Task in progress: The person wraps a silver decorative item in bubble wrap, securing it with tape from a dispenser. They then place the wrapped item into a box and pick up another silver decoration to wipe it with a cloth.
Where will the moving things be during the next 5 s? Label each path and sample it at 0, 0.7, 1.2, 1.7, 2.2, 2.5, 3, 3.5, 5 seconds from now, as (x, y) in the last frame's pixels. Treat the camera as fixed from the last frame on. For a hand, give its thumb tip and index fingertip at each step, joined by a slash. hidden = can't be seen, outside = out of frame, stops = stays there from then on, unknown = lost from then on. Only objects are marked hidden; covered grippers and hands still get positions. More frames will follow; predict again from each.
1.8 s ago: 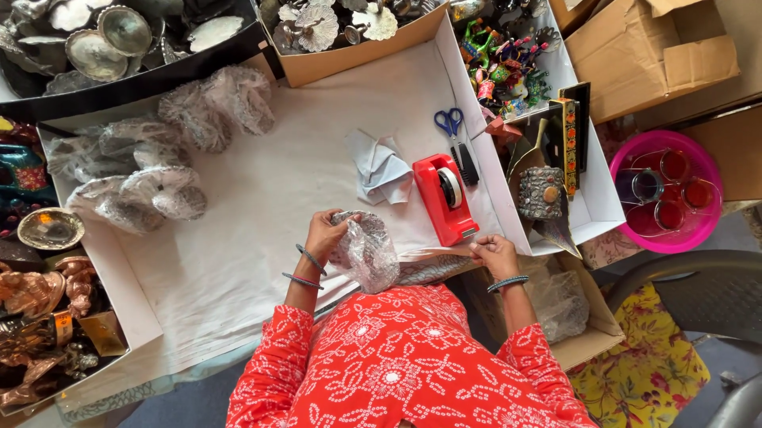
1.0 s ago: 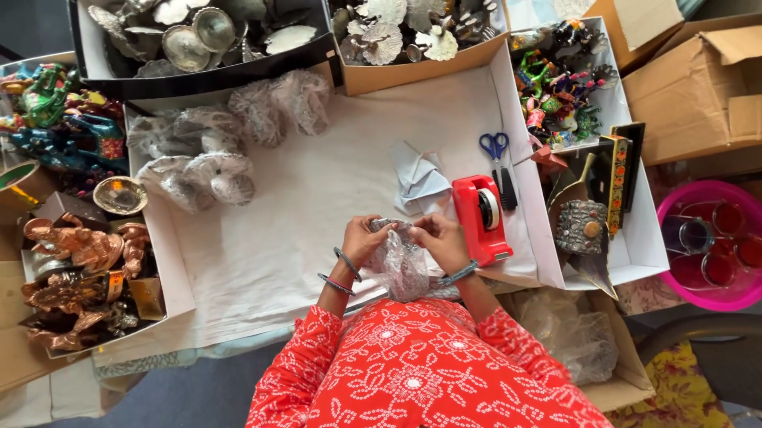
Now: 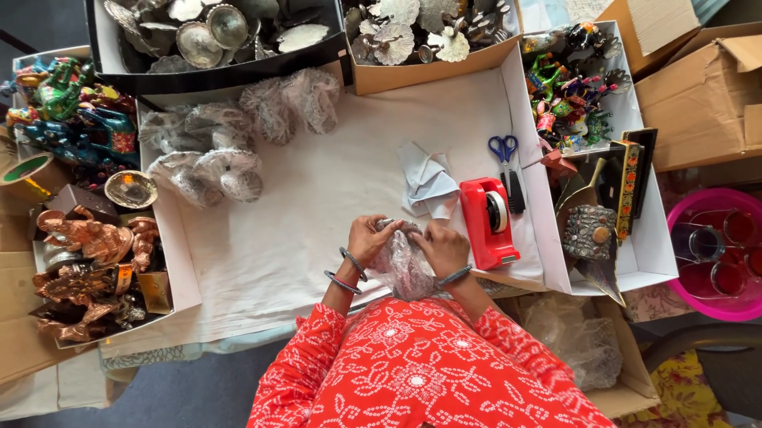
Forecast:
bubble-wrapped silver ornament: (402, 258) (402, 246) (383, 233) (371, 237) (349, 212) (354, 212) (355, 219) (346, 229) (270, 150)
left hand: (401, 223)/(392, 228) (349, 217)/(377, 214) (361, 232)/(366, 227) (350, 231)/(355, 226) (317, 228)/(329, 222) (331, 225)/(338, 223) (336, 226)/(344, 227) (331, 232)/(330, 220) (302, 252)/(306, 248)
right hand: (412, 236)/(429, 238) (422, 236)/(418, 236) (404, 220)/(399, 217) (391, 220)/(393, 222) (373, 190)/(370, 195) (375, 192)/(374, 197) (375, 200)/(372, 203) (368, 205)/(363, 206) (289, 134)/(289, 130)

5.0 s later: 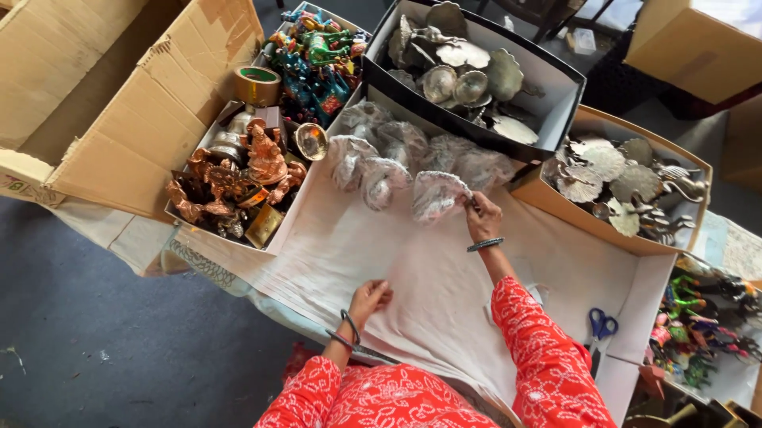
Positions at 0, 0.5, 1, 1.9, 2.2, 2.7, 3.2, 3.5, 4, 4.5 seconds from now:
left hand: (384, 283)/(386, 281) (379, 288)/(385, 288) (380, 288)/(387, 289) (382, 285)/(389, 286) (383, 285)/(389, 285) (385, 285)/(391, 286) (416, 289)/(420, 291) (441, 302)/(443, 304) (433, 294)/(437, 297) (469, 233)/(473, 231)
right hand: (462, 197)/(463, 193) (452, 187)/(458, 189) (447, 185)/(454, 182) (448, 194)/(456, 185) (444, 197)/(441, 193) (452, 221)/(460, 206) (482, 369)/(480, 374) (507, 394)/(504, 402) (493, 328)/(514, 317) (499, 299)/(509, 296)

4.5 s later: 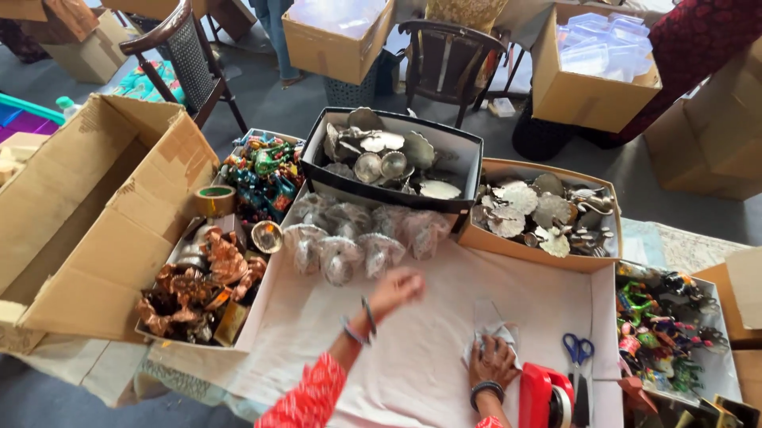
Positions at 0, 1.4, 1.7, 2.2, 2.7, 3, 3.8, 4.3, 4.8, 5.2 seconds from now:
silver peacock ornament with scalloped dish: (392, 157) (425, 273) (438, 333) (430, 364) (417, 374) (418, 367) (436, 362) stops
white wiping cloth: (493, 333) (493, 333) (491, 348) (488, 362) (442, 365) (434, 365) (477, 392) (470, 363) (467, 387) (470, 396)
left hand: (418, 281)/(423, 279) (393, 278)/(396, 273) (412, 340)/(417, 336) (399, 385)/(388, 366) (419, 393)/(406, 359) (421, 392)/(406, 366) (421, 378)/(414, 365) (431, 392)/(429, 377) (426, 389)/(423, 380) (426, 387)/(416, 384)
right hand: (476, 343)/(485, 337) (475, 342)/(482, 333) (482, 366)/(484, 360) (481, 382)/(498, 369) (456, 385)/(460, 376) (422, 357)/(428, 357) (491, 395)/(494, 395) (454, 374)/(445, 354) (451, 399)/(444, 380) (442, 420)/(443, 396)

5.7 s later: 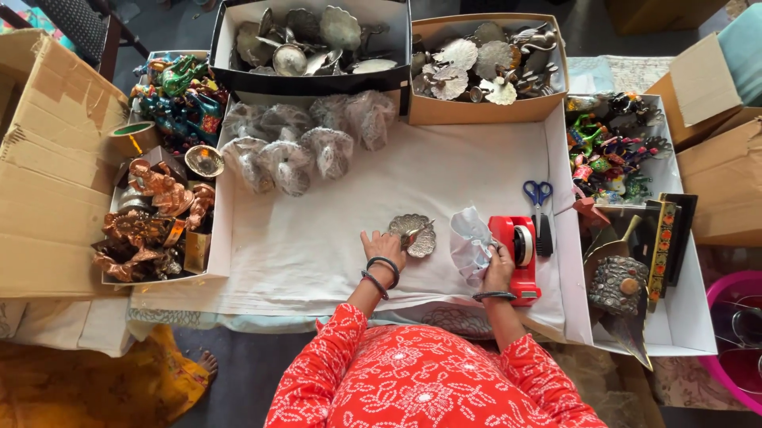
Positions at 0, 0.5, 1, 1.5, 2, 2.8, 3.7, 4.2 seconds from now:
silver peacock ornament with scalloped dish: (412, 235) (424, 218) (436, 214) (437, 212) (427, 219) (414, 214) (429, 228) (424, 205)
white wiping cloth: (472, 244) (447, 227) (459, 204) (487, 206) (430, 188) (436, 194) (432, 185) (465, 226)
left hand: (401, 252)/(393, 246) (417, 237)/(412, 236) (426, 226)/(430, 218) (437, 240)/(437, 216) (443, 244)/(436, 223) (418, 229)/(417, 213) (424, 233)/(431, 224) (412, 215)/(420, 208)
right hand: (491, 245)/(489, 236) (464, 228)/(465, 218) (465, 203)/(464, 205) (502, 191)/(512, 198) (422, 212)/(417, 189) (454, 220)/(455, 201) (445, 204)/(438, 182) (475, 224)/(474, 212)

